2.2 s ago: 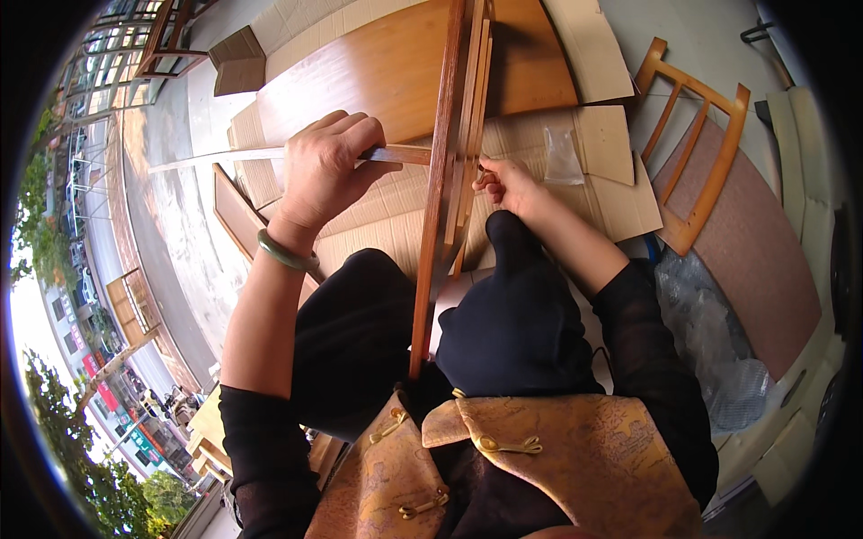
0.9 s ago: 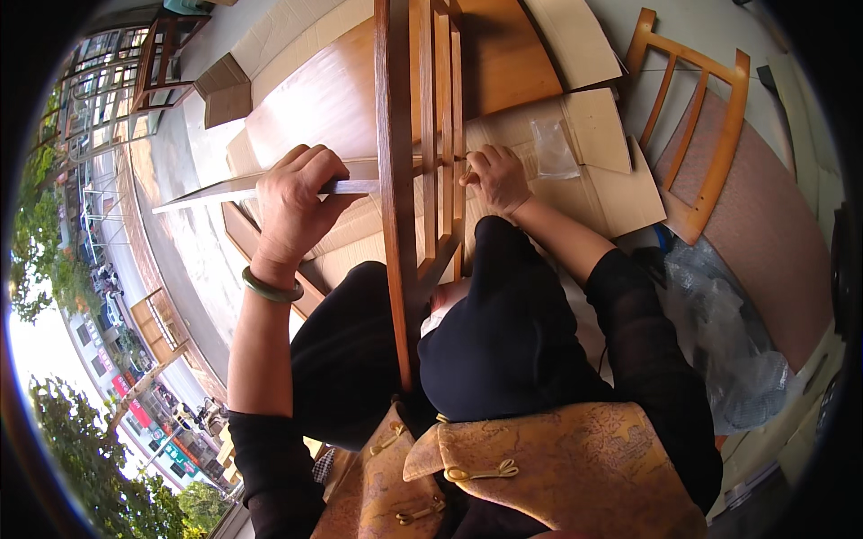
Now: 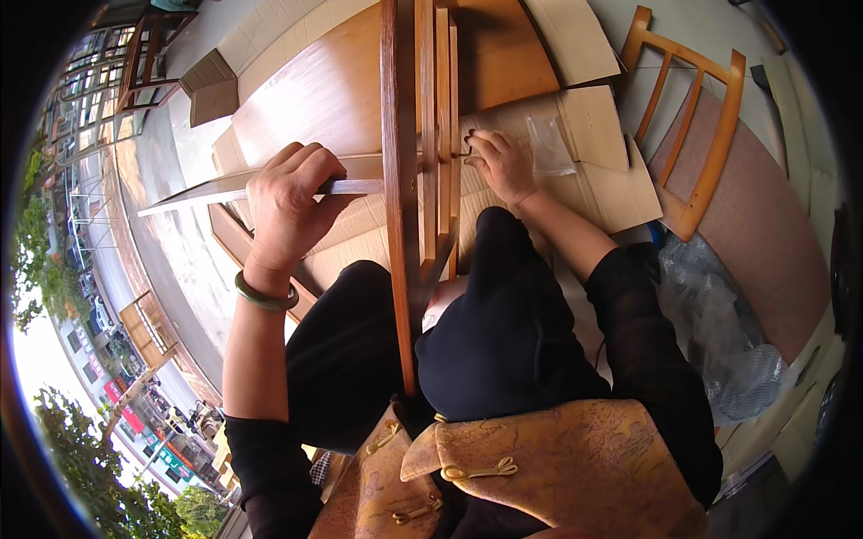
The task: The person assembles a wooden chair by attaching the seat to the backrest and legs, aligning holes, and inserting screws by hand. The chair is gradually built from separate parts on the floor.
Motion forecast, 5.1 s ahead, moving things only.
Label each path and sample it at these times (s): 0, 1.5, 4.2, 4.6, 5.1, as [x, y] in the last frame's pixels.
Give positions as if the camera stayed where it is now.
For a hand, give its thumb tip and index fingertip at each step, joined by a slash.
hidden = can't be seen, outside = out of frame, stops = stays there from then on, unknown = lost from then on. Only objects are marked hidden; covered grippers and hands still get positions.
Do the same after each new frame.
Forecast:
curved wooden shelf panel: [263, 185] [266, 188] [271, 95] stops
slatted wooden side frame: [421, 162] [427, 157] [400, 25] stops
curved wooden shelf panel: [236, 240] [236, 240] [236, 240] [236, 240] [245, 321]
left hand: [349, 187]/[333, 181] [349, 197]/[337, 191] [246, 321]/[257, 314] [350, 321]/[360, 318] [309, 300]/[316, 290]
right hand: [466, 161]/[472, 141] [462, 157]/[468, 195] [650, 195]/[649, 190] [746, 149]/[737, 131] [723, 117]/[713, 103]

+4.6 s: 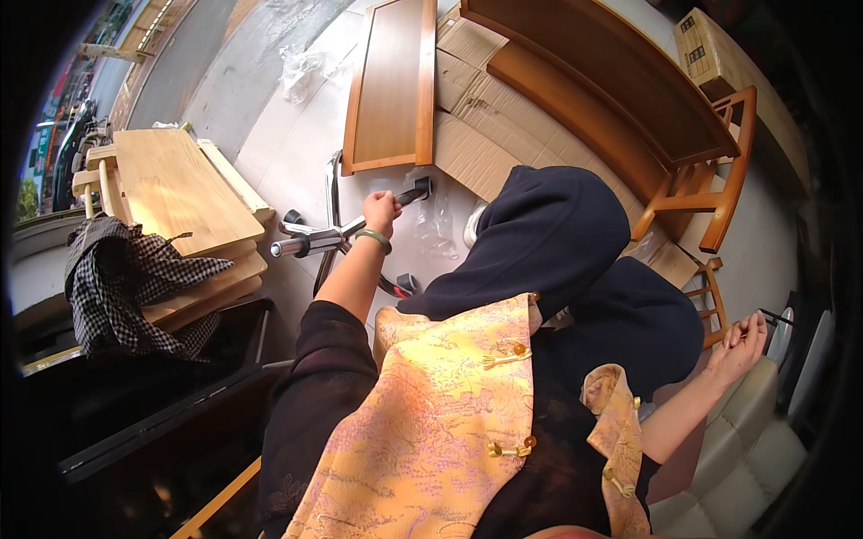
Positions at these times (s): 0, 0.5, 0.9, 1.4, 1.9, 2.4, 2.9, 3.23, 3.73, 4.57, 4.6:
curved wooden shelf panel: [392, 81] [393, 75] [371, 74] [343, 88] [426, 60] outside [465, 62] [519, 66] [533, 74] [621, 114] [639, 106]
left hand: [387, 186]/[392, 194] [389, 134]/[399, 136] [379, 129]/[377, 128] [339, 214]/[342, 192] [350, 223]/[363, 180] [533, 34]/outside [371, 133]/[382, 103] [399, 123]/[415, 93] [404, 121]/[418, 94] outside outside
right hand: [754, 317]/[754, 311] [757, 301]/[756, 296] [747, 273]/[747, 270] [683, 151]/[675, 143] outside/[515, 5] outside [482, 217]/[498, 178] [751, 269]/[752, 264] [683, 273]/[699, 251] [733, 300]/[741, 280] [749, 297]/[754, 275]

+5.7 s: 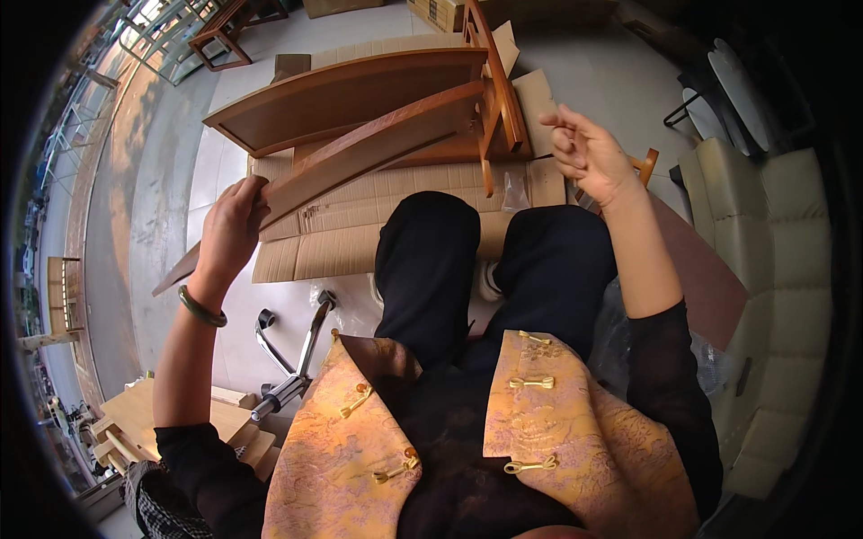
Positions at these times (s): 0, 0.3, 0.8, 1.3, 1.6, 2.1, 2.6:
curved wooden shelf panel: [344, 159] [342, 149] [361, 128] [390, 125] [369, 123] stops
left hand: [264, 206]/[265, 187] [294, 147]/[301, 132] [329, 129]/[339, 114] [366, 114]/[363, 101] [360, 111]/[355, 101] [358, 115]/[354, 101] [362, 118]/[359, 102]
right hand: [566, 112]/[549, 126] [604, 207]/[593, 209] [535, 130]/[523, 143] [560, 301]/[557, 305] [517, 317]/[518, 320] [522, 273]/[524, 286] [522, 276]/[523, 284]

